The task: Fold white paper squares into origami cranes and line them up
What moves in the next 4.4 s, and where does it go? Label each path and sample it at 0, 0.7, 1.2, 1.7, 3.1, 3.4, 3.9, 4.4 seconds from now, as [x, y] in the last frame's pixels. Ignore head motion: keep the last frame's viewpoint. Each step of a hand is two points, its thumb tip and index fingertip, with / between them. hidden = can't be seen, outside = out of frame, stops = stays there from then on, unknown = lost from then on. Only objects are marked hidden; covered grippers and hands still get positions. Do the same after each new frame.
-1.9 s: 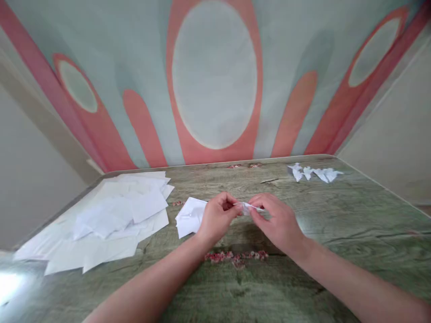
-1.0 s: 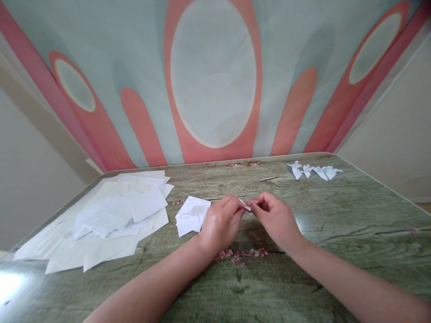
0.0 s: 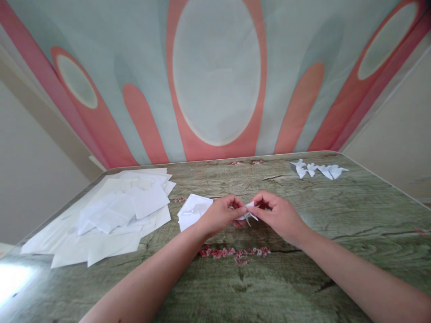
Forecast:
partly folded white paper crane: [248, 213] [251, 209] [247, 200] [248, 199] [248, 200] [249, 201] [247, 202] [245, 202]
left hand: [252, 210]/[246, 212] [254, 211]/[248, 209] [251, 207]/[245, 208] [249, 206]/[247, 208] [246, 203]/[246, 204] [247, 201]/[244, 205] [244, 206]/[243, 207] [247, 201]/[242, 204]
right hand: [250, 208]/[251, 210] [248, 202]/[253, 207] [253, 199]/[253, 198] [250, 204]/[248, 204] [255, 200]/[253, 204] [253, 200]/[251, 202] [251, 202]/[249, 206] [249, 207]/[249, 207]

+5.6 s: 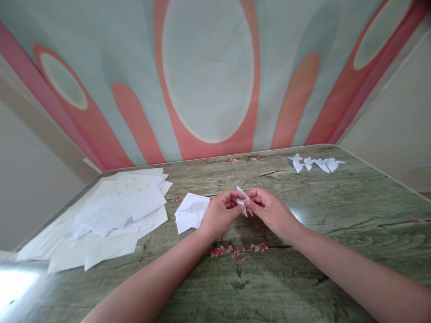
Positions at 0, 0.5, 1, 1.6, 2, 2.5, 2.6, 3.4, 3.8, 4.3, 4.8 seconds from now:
left hand: [245, 208]/[246, 199] [240, 203]/[245, 201] [247, 200]/[244, 210] [238, 193]/[238, 199] [243, 200]/[242, 205] [239, 195]/[238, 201] [240, 198]/[239, 193] [244, 196]/[240, 202] [245, 197]/[238, 202] [247, 201]/[241, 206] [246, 200]/[242, 205]

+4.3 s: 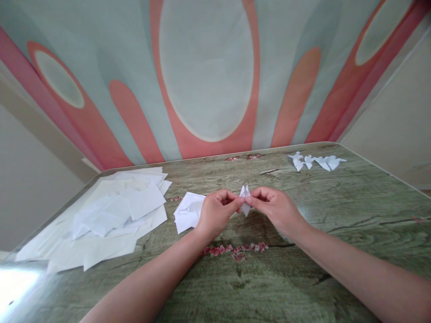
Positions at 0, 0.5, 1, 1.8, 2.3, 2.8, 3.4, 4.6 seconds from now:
left hand: [246, 200]/[241, 206] [246, 199]/[241, 204] [240, 196]/[232, 189] [246, 199]/[240, 200] [245, 198]/[237, 202] [245, 202]/[243, 194] [251, 210]/[250, 214] [241, 196]/[246, 189]

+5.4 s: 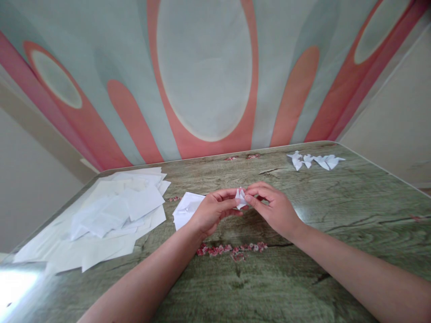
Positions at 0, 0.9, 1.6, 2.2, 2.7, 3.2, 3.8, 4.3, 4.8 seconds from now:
partly folded white paper crane: [240, 198] [242, 203] [241, 204] [239, 199] [239, 200] [239, 204] stops
left hand: [242, 201]/[244, 192] [245, 200]/[241, 204] [247, 202]/[243, 207] stops

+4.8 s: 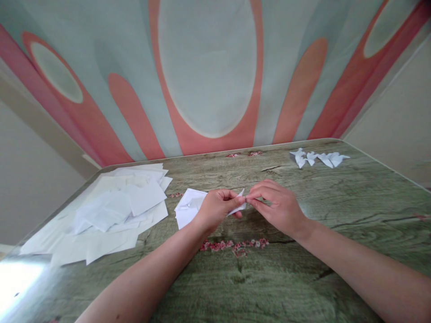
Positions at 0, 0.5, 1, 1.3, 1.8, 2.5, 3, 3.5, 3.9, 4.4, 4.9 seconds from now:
partly folded white paper crane: [239, 202] [240, 197] [238, 195] [239, 196] [238, 196] [243, 201] [245, 193] [239, 206] stops
left hand: [248, 199]/[244, 206] [247, 193]/[242, 200] [244, 191]/[240, 198] [246, 192]/[242, 200] [246, 196]/[242, 201] [246, 199]/[244, 205] [244, 196]/[241, 189] [249, 204]/[245, 210] [248, 203]/[242, 208] [248, 200]/[243, 209] [247, 203]/[243, 205]
right hand: [250, 199]/[248, 203] [247, 199]/[249, 202] [249, 197]/[247, 202] [248, 198]/[248, 203] [245, 199]/[244, 201] [249, 196]/[244, 191] [251, 192]/[251, 195] [246, 199]/[244, 199] [248, 198]/[244, 199] [248, 201]/[245, 199] [250, 201]/[246, 201]

